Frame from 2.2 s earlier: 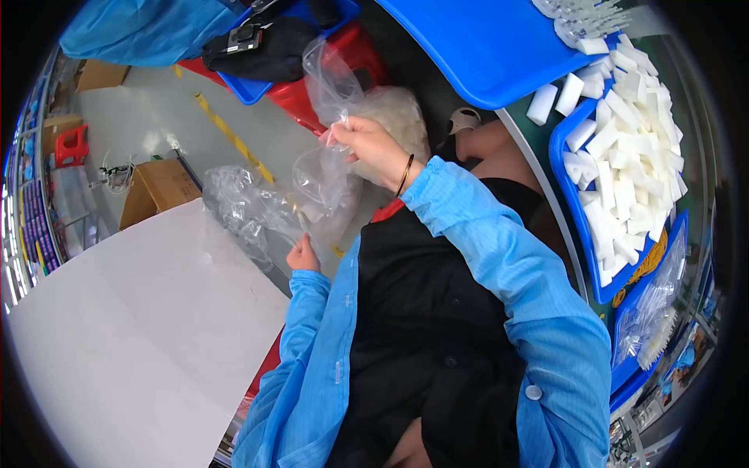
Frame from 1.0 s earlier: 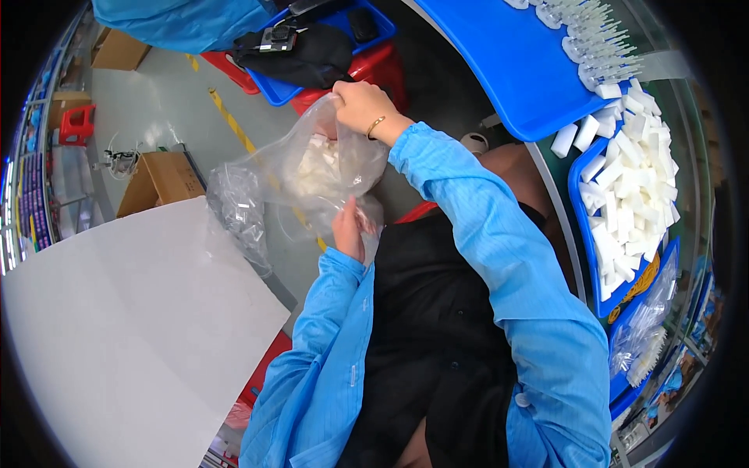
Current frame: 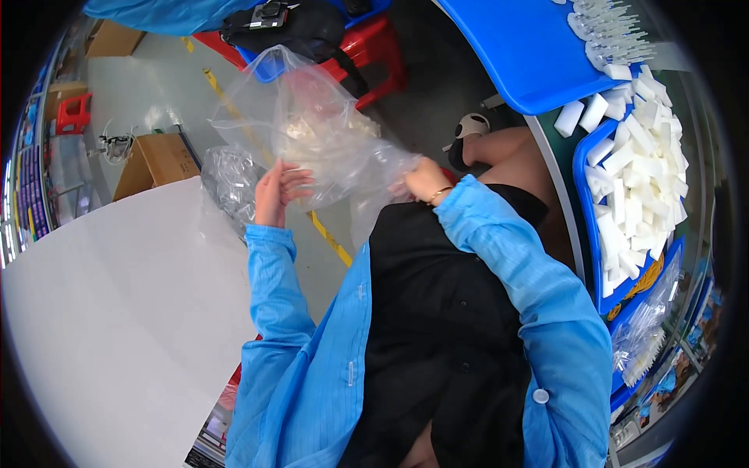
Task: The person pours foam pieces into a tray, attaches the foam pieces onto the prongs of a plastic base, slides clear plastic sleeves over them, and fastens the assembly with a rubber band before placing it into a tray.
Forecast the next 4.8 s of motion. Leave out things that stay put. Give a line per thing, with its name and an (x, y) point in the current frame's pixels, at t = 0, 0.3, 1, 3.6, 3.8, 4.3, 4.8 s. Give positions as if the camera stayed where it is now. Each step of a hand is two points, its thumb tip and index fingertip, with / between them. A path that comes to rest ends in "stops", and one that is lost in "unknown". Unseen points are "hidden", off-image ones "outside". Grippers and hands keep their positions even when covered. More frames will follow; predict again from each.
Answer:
clear empty plastic bag: (374, 170) (405, 162) (398, 125) (501, 169) stops
left hand: (281, 163)/(298, 168) (287, 160)/(292, 162) (301, 145)/(309, 154) (542, 116)/(577, 99) (529, 120)/(568, 97) (491, 109)/(541, 96) (514, 103)/(556, 89)
right hand: (400, 176)/(395, 179) (446, 158)/(438, 157) (431, 130)/(431, 131) (566, 199)/(585, 178) (581, 232)/(597, 210) (590, 280)/(618, 251) (615, 142)/(639, 118)

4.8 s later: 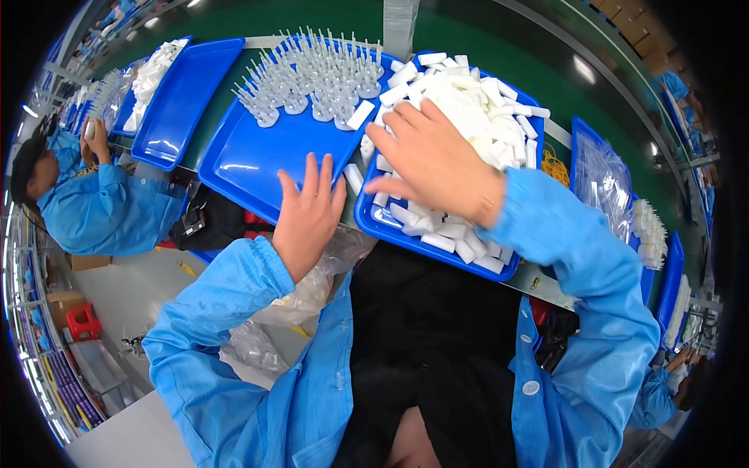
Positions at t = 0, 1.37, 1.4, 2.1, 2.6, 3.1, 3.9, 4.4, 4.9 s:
white foam piece: (353, 178) (337, 229) (334, 230) hidden hidden hidden hidden hidden hidden
white foam piece: (367, 146) (339, 200) (335, 200) hidden hidden hidden hidden hidden hidden
white foam piece: (360, 115) (360, 115) (360, 115) (360, 115) (355, 130) (356, 149) (329, 159) hidden hidden
left hand: (323, 211)/(337, 176) (336, 251)/(340, 215) (335, 252)/(337, 216) (357, 193)/(354, 161) (354, 170)/(348, 159) (355, 164)/(345, 128) (351, 174)/(347, 156) (402, 230)/(402, 204) (360, 246)/(357, 237)
right hand: (382, 176)/(384, 138) (367, 155)/(361, 142) (371, 154)/(365, 140) (380, 120)/(372, 99) (370, 131)/(351, 111) (373, 137)/(364, 116) (367, 165)/(383, 143) (359, 186)/(375, 165) (356, 190)/(367, 173)

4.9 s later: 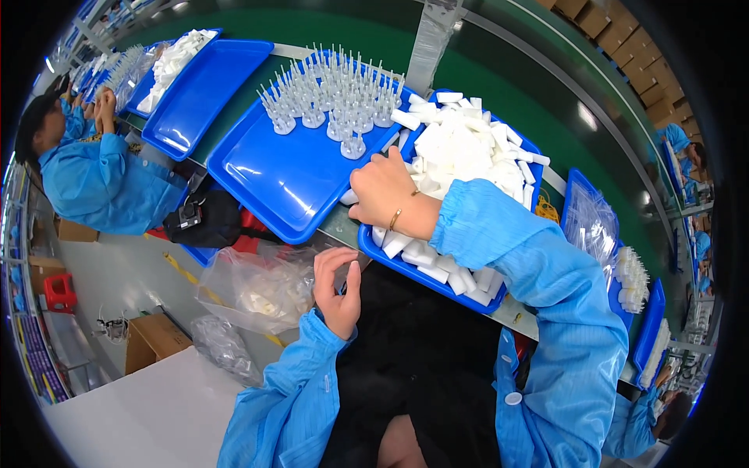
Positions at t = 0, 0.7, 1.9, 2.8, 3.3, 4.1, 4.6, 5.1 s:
left hand: (356, 266)/(354, 257) (352, 238)/(356, 220) (408, 240)/(417, 226) (381, 170)/(393, 149) (395, 158)/(413, 137) (382, 194)/(385, 179) (384, 205)/(382, 184) (376, 193)/(378, 177)
right hand: (358, 212)/(372, 197) (393, 212)/(377, 206) (466, 198)/(464, 168) (462, 150)/(451, 143) (466, 132)/(463, 129) (396, 160)/(409, 141) (392, 188)/(405, 162) (434, 164)/(449, 130)

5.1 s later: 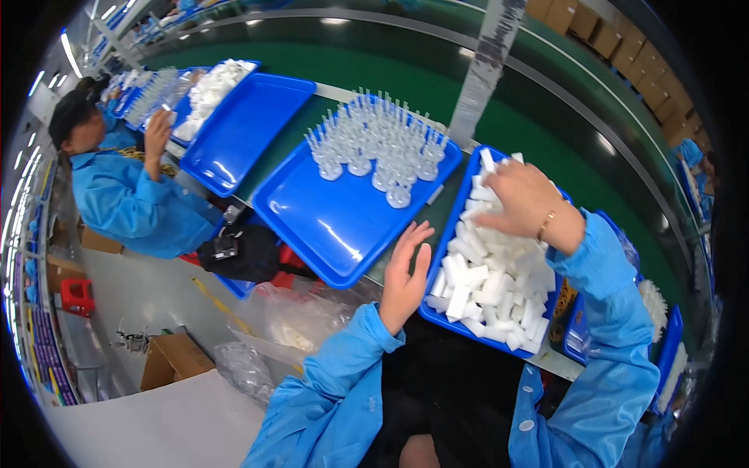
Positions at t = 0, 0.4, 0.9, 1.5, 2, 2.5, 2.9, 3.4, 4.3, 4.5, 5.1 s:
plastic base with prongs: (330, 170) (330, 170) (330, 170) (329, 170) (303, 200) (479, 375) (503, 388) (501, 381) (505, 361) (506, 359) (516, 359)
white foam piece: (434, 194) (439, 193) (445, 192) (507, 240) (581, 311) (539, 392) (567, 384) (569, 384) (561, 368) (558, 366) (542, 365)
left hand: (429, 249)/(431, 233) (423, 276)/(428, 258) (346, 260)/(346, 254) (338, 182)/(312, 174) (308, 218)/(299, 189) (464, 397)/(477, 361) (489, 411)/(500, 376) (487, 405)/(496, 365) (492, 385)/(498, 340) (494, 383)/(500, 338) (505, 382)/(515, 339)
right hand: (483, 222)/(496, 189) (433, 210)/(455, 192) (441, 204)/(455, 189) (452, 198)/(450, 184) (576, 319)/(584, 308) (545, 383)/(542, 379) (561, 393)/(567, 376) (572, 382)/(568, 374) (569, 367)/(560, 361) (568, 362)/(559, 357) (538, 373)/(547, 364)

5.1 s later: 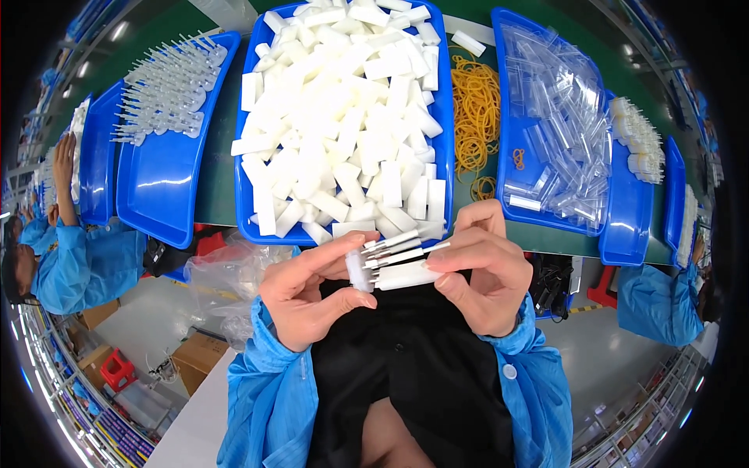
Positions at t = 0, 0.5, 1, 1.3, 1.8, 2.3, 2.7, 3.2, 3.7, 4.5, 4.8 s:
plastic base with prongs: (363, 269) (318, 272) (309, 266) (317, 263) (330, 271) (345, 278) (342, 275) (284, 289) (284, 307) (318, 282) (334, 283)
white foam piece: (407, 275) (350, 294) (337, 289) (354, 276) (369, 274) (382, 272) hidden hidden hidden hidden hidden
white foam piece: (468, 43) (468, 43) (466, 38) (488, 55) (448, 259) (439, 250) (402, 269) (323, 298) (310, 325) (351, 294) (372, 284)
left hand: (375, 302)/(359, 235) (316, 306)/(313, 240) (299, 292)/(294, 251) (318, 287)/(307, 232) (340, 297)/(324, 246) (356, 298)/(337, 250) (355, 301)/(337, 254) (296, 319)/(280, 268) (282, 338)/(277, 288) (312, 299)/(309, 275) (338, 299)/(331, 267)
right hand: (428, 278)/(434, 265) (511, 96)/(520, 84) (474, 40)/(474, 31) (515, 59)/(509, 46) (469, 255)/(468, 234) (449, 251)/(451, 229) (427, 271)/(426, 251) (400, 279)/(414, 239) (347, 257)/(330, 229) (443, 236)/(458, 234) (469, 207)/(469, 232)

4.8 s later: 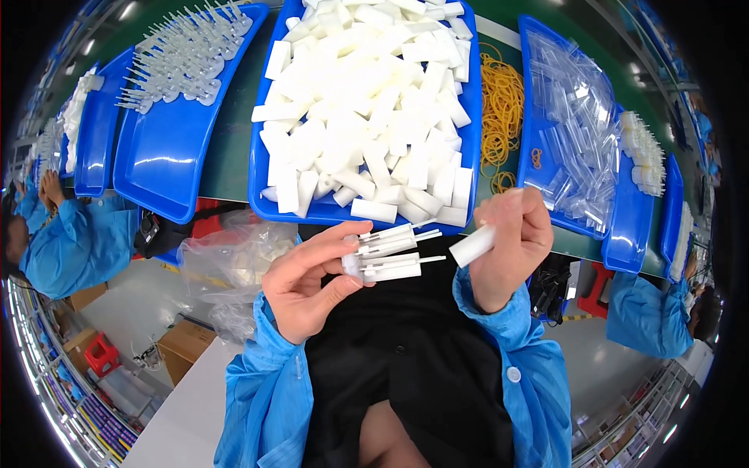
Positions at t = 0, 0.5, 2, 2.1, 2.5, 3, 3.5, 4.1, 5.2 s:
plastic base with prongs: (356, 264) (361, 261) (286, 284) (275, 285) (260, 272) (278, 256) (280, 249) (326, 261) (340, 265)
white foam piece: (393, 268) (398, 264) (318, 298) (307, 302) (284, 279) (305, 264) (308, 264) (368, 264) (380, 258)
white foam piece: (473, 246) (447, 250) (322, 268) (313, 271) (286, 246) (300, 234) (305, 230) (355, 234) (362, 229)
white foam piece: hidden hidden hidden hidden hidden hidden (318, 145) (437, 232) (453, 228)
left hand: (358, 282)/(355, 246) (371, 287)/(360, 252) (288, 303)/(283, 259) (277, 305)/(273, 261) (257, 294)/(250, 255) (270, 266)/(276, 230) (271, 264)/(280, 217) (332, 281)/(325, 226) (353, 281)/(339, 242)
right hand: (501, 193)/(497, 218) (471, 196)/(478, 232) (359, 211)/(368, 186) (342, 211)/(352, 183) (301, 191)/(309, 149) (299, 160)/(295, 137) (321, 160)/(318, 135) (461, 226)/(473, 204) (477, 211)/(484, 197)

